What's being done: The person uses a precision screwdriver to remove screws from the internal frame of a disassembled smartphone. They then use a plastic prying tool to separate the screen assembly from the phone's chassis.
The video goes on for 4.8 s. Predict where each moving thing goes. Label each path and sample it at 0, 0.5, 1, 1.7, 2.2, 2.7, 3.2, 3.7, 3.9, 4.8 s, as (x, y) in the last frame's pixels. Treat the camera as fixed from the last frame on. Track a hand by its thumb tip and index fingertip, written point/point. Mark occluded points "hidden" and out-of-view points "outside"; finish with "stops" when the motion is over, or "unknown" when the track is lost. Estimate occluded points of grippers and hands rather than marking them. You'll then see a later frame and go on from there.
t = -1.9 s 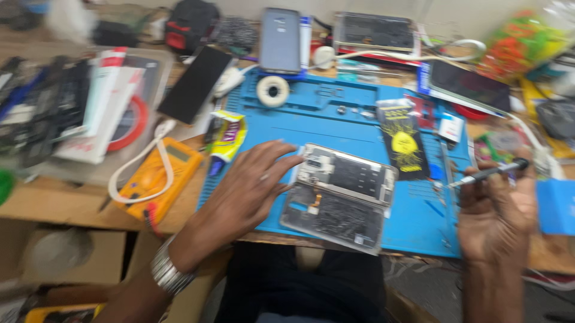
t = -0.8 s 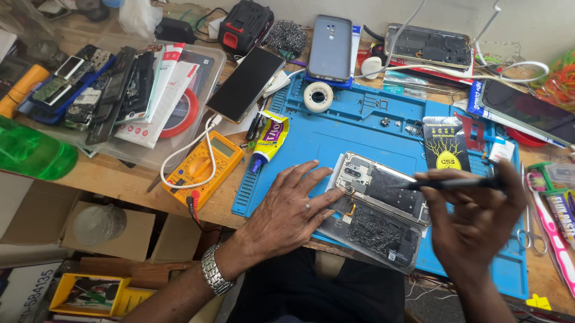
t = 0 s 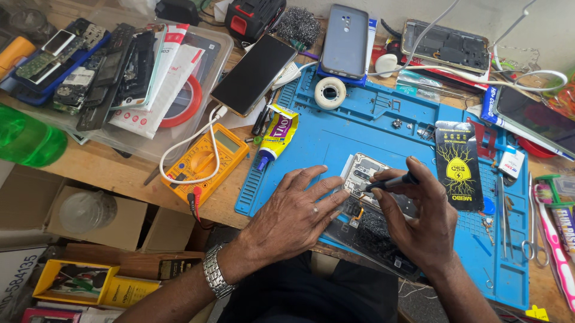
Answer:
black precision screwdriver: (392, 182) (378, 181) (380, 179) (384, 188) (372, 182) (374, 198) (379, 186) (372, 187) (375, 188) (458, 160)
left hand: (336, 218)/(346, 193) (334, 212)/(348, 185) (374, 191)/(377, 144) (369, 196)/(371, 151) (345, 186)/(340, 124) (175, 309)/(200, 255) (369, 194)/(372, 150) (369, 196)/(377, 150) (346, 181)/(358, 148) (351, 143)/(345, 140)
right hand: (377, 195)/(411, 159) (367, 194)/(381, 158) (371, 182)/(378, 152) (380, 185)/(383, 154) (373, 179)/(387, 151) (366, 196)/(373, 160) (369, 192)/(373, 155) (365, 191)/(376, 157) (368, 190)/(382, 155) (448, 157)/(515, 129)

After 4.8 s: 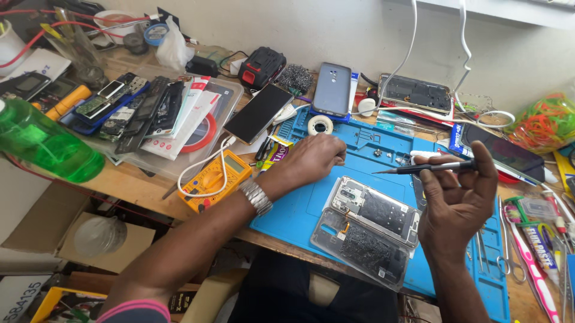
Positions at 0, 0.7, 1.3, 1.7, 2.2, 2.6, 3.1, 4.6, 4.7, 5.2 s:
black precision screwdriver: (426, 168) (375, 186) (422, 177) (462, 198) (532, 228) (526, 229) (519, 229) stops
metal tweezers: (480, 251) (480, 251) (480, 251) (480, 251) (480, 251) (441, 217) (399, 180) (383, 175) (384, 175) (435, 185)
left hand: (345, 161)/(340, 159) (332, 195)/(333, 189) (349, 178)/(348, 177) (342, 170)/(347, 165) (349, 230)/(358, 214) (359, 257)/(360, 212) (364, 265)/(357, 212) (333, 213)/(340, 196) (335, 213)/(342, 198) (339, 219)/(338, 211)
right hand: (424, 171)/(473, 147) (375, 192)/(395, 159) (416, 182)/(460, 156) (455, 211)/(460, 175) (521, 234)/(531, 211) (502, 223)/(508, 199) (386, 190)/(401, 170) (372, 187)/(378, 168) (374, 186)/(381, 166) (418, 195)/(435, 174)

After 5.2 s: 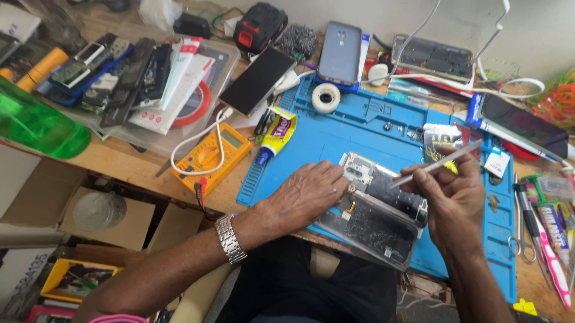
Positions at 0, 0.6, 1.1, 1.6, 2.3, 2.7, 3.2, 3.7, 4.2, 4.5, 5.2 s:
metal tweezers: (438, 164) (449, 173) (428, 174) (394, 203) (383, 232) (437, 214) (408, 240) (405, 205) (401, 165) (467, 180) (539, 219)
grey phone back cover: (368, 229) (368, 229) (368, 229) (368, 229) (368, 229) (368, 229) (368, 236) (413, 145) (373, 127) stops
left hand: (336, 201)/(336, 194) (343, 114)/(344, 120) (335, 207)/(348, 188) (356, 245)/(357, 201) (355, 245)/(355, 200) (347, 234)/(354, 190) (331, 249)/(339, 198) (333, 169)/(330, 137) (319, 173)/(324, 146) (335, 194)/(354, 144) (347, 195)/(366, 147)
right hand: (420, 176)/(438, 152) (428, 178)/(450, 154) (412, 176)/(425, 167) (374, 200)/(383, 190) (367, 220)/(364, 210) (427, 211)/(421, 202) (392, 272)/(395, 237) (439, 178)/(443, 160) (398, 157)/(399, 137) (452, 192)/(454, 165) (525, 224)/(531, 212)

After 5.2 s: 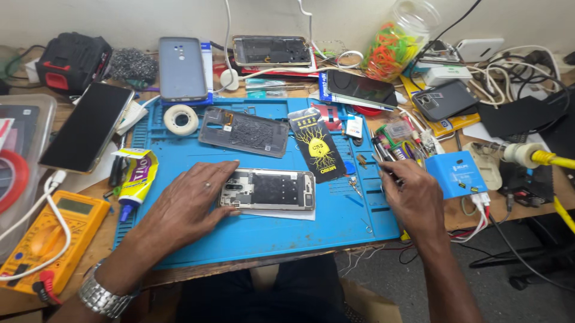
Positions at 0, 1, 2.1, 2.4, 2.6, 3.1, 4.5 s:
black precision screwdriver: (381, 154) hidden (253, 192) (251, 192) (252, 184) (244, 196) (240, 190)
metal tweezers: (388, 170) (387, 185) stops
opened smartphone with exposed frame: (267, 190) (254, 195) stops
left hand: (236, 213)/(237, 159) (221, 232)/(214, 201) (226, 236)/(220, 199) (31, 278)/(19, 209) (18, 248)/outside (247, 208)/(239, 169) (249, 207)/(244, 174)
right hand: (386, 175)/(386, 164) (374, 143)/(389, 128) (251, 207)/(252, 168) (251, 203)/(244, 170) (252, 202)/(241, 169) (249, 200)/(236, 175) (241, 208)/(238, 175)

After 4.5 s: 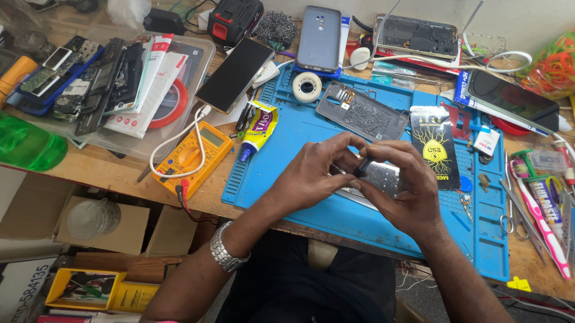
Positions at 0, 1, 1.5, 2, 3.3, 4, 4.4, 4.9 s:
black precision screwdriver: (361, 166) (420, 135) (389, 152) (382, 157) (372, 140) (383, 133) (374, 138) (373, 139)
left hand: (362, 185)/(367, 152) (326, 121)/(331, 126) (333, 190)/(347, 148) (332, 191)/(347, 151) (355, 151)/(372, 102) (373, 159)/(377, 114) (370, 156)/(377, 112) (373, 159)/(382, 114)
right hand: (355, 183)/(369, 150) (406, 145)/(466, 108) (379, 162)/(408, 126) (371, 168)/(392, 132) (374, 147)/(372, 114) (375, 146)/(381, 110) (372, 147)/(380, 110) (369, 150)/(379, 112)

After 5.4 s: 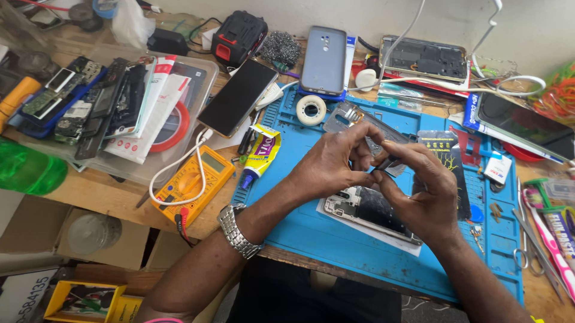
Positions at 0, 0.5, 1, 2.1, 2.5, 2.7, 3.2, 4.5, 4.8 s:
black precision screwdriver: (382, 165) (390, 163) (416, 149) (351, 154) (357, 151) (356, 150) (360, 148) (375, 143) (393, 133)
left hand: (374, 182)/(380, 145) (358, 173)/(363, 160) (337, 152)/(344, 149) (346, 172)/(358, 137) (359, 169)/(365, 126) (358, 169)/(359, 127) (363, 168)/(370, 125) (337, 171)/(344, 161) (344, 166)/(343, 161)
right hand: (376, 179)/(387, 143) (385, 174)/(407, 135) (402, 157)/(446, 120) (348, 164)/(347, 120) (357, 158)/(362, 117) (354, 160)/(357, 121) (353, 162)/(359, 125) (366, 155)/(395, 101) (374, 144)/(417, 94)

